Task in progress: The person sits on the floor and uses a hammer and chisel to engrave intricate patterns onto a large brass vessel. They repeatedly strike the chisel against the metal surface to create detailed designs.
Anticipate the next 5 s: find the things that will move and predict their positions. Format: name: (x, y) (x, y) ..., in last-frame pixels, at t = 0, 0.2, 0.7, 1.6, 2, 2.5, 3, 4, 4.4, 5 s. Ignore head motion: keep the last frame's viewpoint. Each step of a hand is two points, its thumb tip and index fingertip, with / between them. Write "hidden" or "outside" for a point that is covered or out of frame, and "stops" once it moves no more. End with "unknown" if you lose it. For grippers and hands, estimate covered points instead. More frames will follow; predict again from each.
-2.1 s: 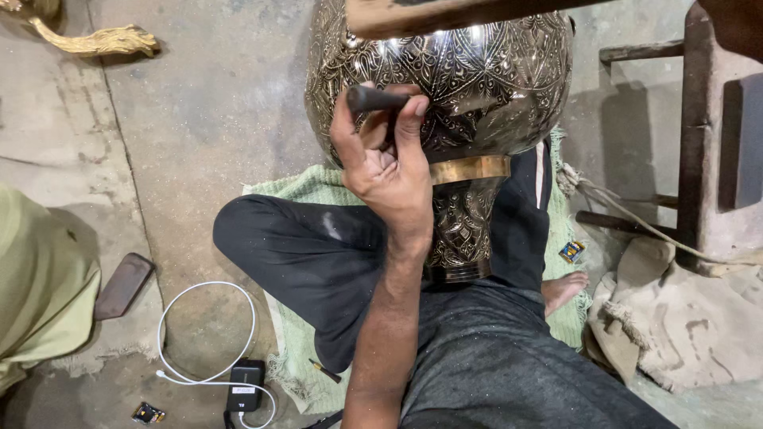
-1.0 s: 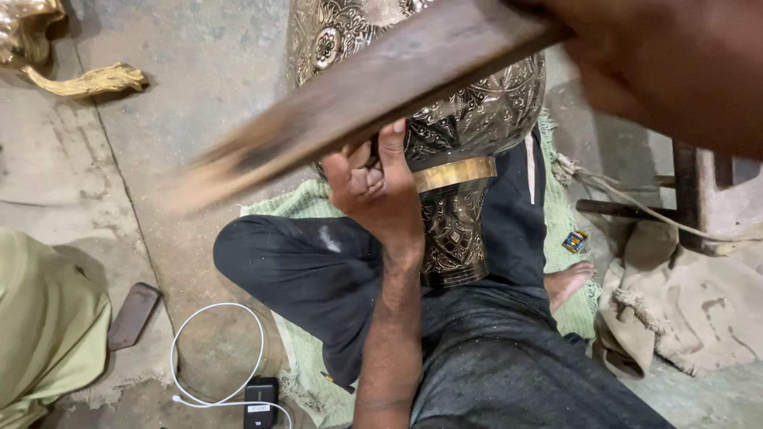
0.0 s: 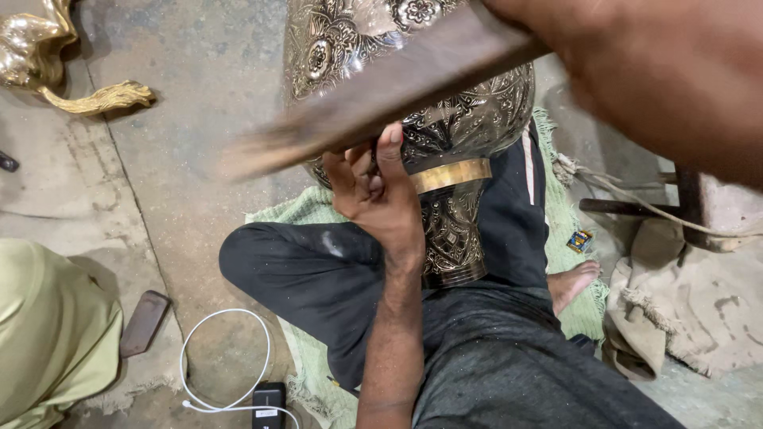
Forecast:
flat wooden mallet stick: (393, 86) (406, 90) (352, 122) (338, 139) (388, 126) (359, 166) (438, 112) (382, 140) (357, 142) (353, 148)
left hand: (386, 132)/(364, 133) (386, 134)/(350, 124) (389, 141)/(358, 128) (395, 142)/(387, 139) (390, 139)/(368, 132) (384, 143)/(373, 138) (389, 136)/(369, 129) (399, 142)/(397, 137) (394, 141)/(382, 135) (389, 136)/(374, 127)
right hand: (573, 56)/(522, 20) (545, 69)/(504, 26) (520, 72)/(495, 42) (546, 87)/(525, 57) (527, 107)/(506, 65) (542, 107)/(535, 78) (567, 110)/(566, 90) (585, 120)/(593, 105) (584, 125)/(597, 113) (588, 130)/(600, 118)

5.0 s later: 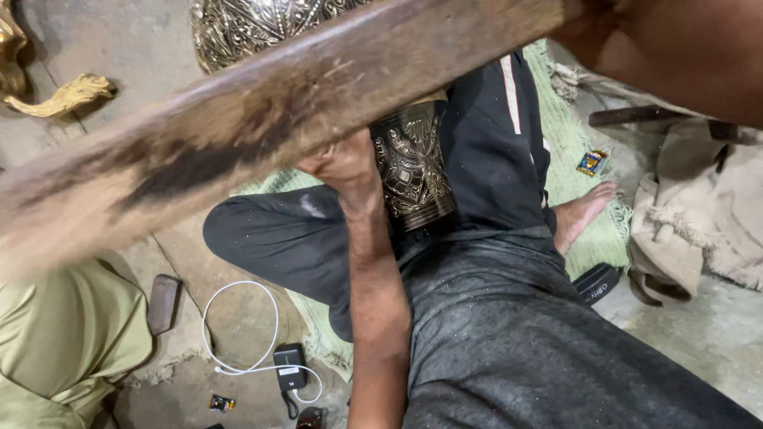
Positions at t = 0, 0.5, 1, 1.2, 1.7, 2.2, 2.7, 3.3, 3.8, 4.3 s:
flat wooden mallet stick: (298, 113) (374, 71) hidden hidden hidden hidden hidden hidden (304, 72) (368, 43)
dark metal chisel: hidden hidden hidden hidden hidden (253, 117) (256, 91) hidden hidden hidden
left hand: (341, 93)/(322, 87) (340, 109)/(313, 89) (324, 102)/(309, 91) (333, 100)/(310, 84) (373, 93)/(345, 59) (289, 103)/(268, 99) (296, 98)/(241, 80) (319, 88)/(273, 73) (334, 91)/(323, 87) (321, 90)/(297, 80)
right hand: (551, 36)/(565, 18) (569, 36)/(580, 30) unknown

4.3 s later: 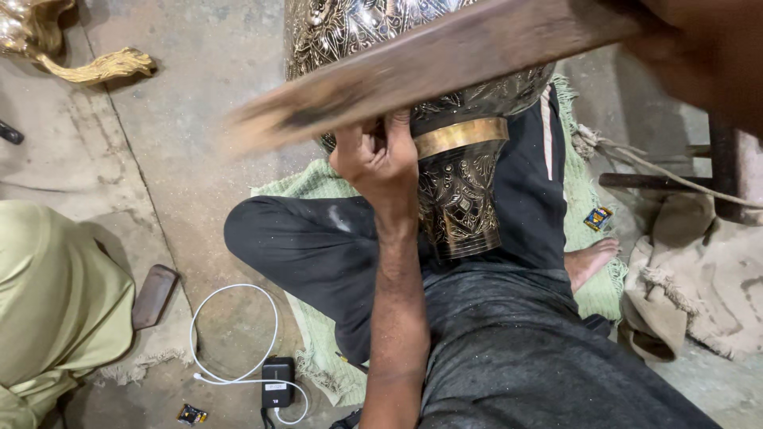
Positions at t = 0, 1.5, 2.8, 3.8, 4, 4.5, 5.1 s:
flat wooden mallet stick: (435, 62) (441, 89) (400, 117) (422, 108) (401, 133) (392, 148) (401, 156)
left hand: (394, 99)/(374, 85) (388, 104)/(359, 84) (395, 113)/(354, 94) (420, 124)/(381, 85) (406, 116)/(370, 78) (428, 117)/(378, 83) (412, 112)/(383, 95)
right hand: (599, 54)/(606, 40) (591, 87)/(598, 69) (594, 96)/(600, 77) (584, 110)/(587, 89) (583, 112)/(587, 91) (579, 118)/(582, 95) (581, 123)/(582, 99)

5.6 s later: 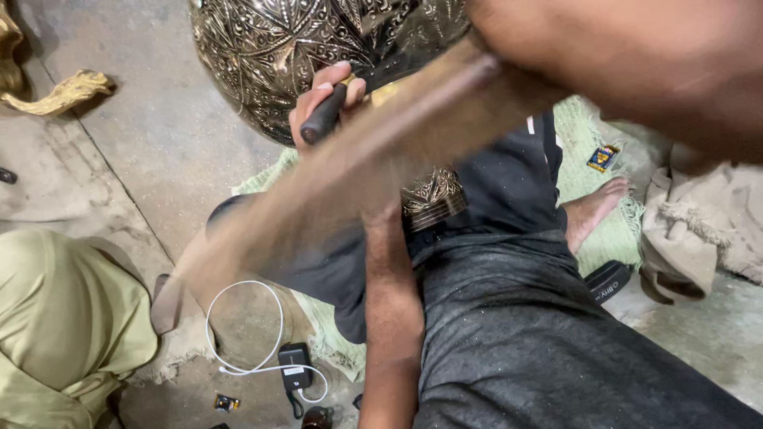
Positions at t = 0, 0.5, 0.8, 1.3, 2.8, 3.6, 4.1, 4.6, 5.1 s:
flat wooden mallet stick: (352, 161) (403, 84) outside (559, 40) outside outside outside outside outside
dark metal chisel: (329, 110) (265, 43) outside outside outside outside outside outside outside
left hand: (362, 97)/(327, 90) (268, 142)/(262, 104) (272, 11)/outside outside outside (463, 0)/outside outside (464, 14)/outside (460, 14)/outside
right hand: (561, 65)/(559, 37) (597, 45)/(603, 5) (577, 76)/(621, 36) (518, 136)/(529, 122) (616, 29)/(638, 13) (613, 15)/(645, 2) (611, 16)/(627, 8) (616, 16)/outside (598, 31)/(621, 14)

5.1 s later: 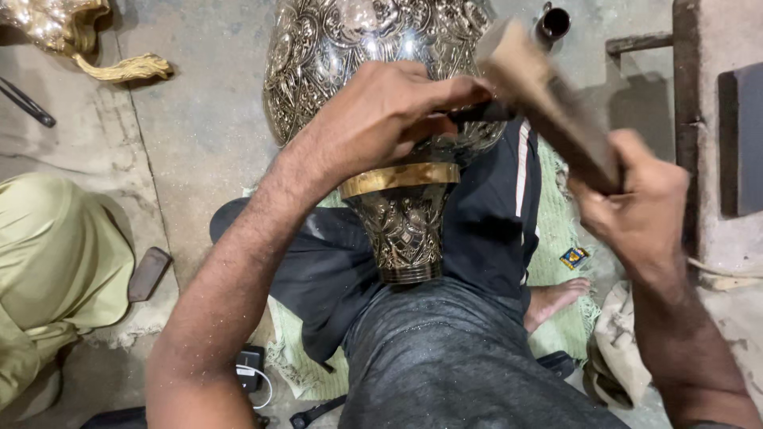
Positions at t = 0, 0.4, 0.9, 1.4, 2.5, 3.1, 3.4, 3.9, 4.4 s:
flat wooden mallet stick: (554, 110) (545, 113) (630, 135) (615, 133) (577, 140) (596, 147) (620, 164) (580, 142) (590, 145)
left hand: (455, 126)/(482, 95) (458, 127)/(479, 102) (445, 126)/(472, 97) (436, 125)/(465, 98) (424, 115)/(427, 103) (420, 114)/(421, 101) (422, 113)/(421, 106) (422, 114)/(424, 110) (409, 113)/(415, 110)
right hand: (565, 168)/(586, 162) (574, 162)/(592, 160) (581, 165)/(596, 155) (590, 163)/(609, 146) (575, 177)/(594, 135) (591, 170)/(605, 154) (568, 161)/(578, 152) (582, 163)/(595, 163) (582, 161)/(579, 162)

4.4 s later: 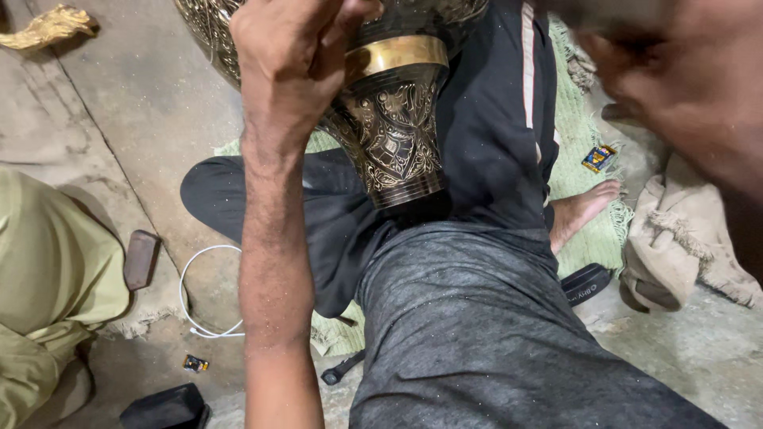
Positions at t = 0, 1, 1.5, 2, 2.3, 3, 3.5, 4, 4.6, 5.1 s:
flat wooden mallet stick: (602, 12) (355, 15) (464, 14) (562, 24) (572, 24) (616, 9) (612, 27) outside outside outside
dark metal chisel: hidden hidden (336, 41) (485, 162) (644, 292) (511, 58) outside outside outside outside
left hand: (358, 7)/(363, 0) (325, 50)/(318, 52) (328, 49)/(322, 22) (609, 331)/(627, 300) (597, 326)/(596, 280) (604, 217)/(721, 178) outside outside outside outside
right hand: (593, 36)/(590, 41) (593, 56)/(601, 49) (584, 61)/(611, 33) (544, 117)/(562, 101) (547, 122)/(566, 108) (550, 110)/(570, 97) (543, 139)/(560, 119) (654, 84)/(671, 55) (637, 15)/outside (620, 43)/(643, 1)

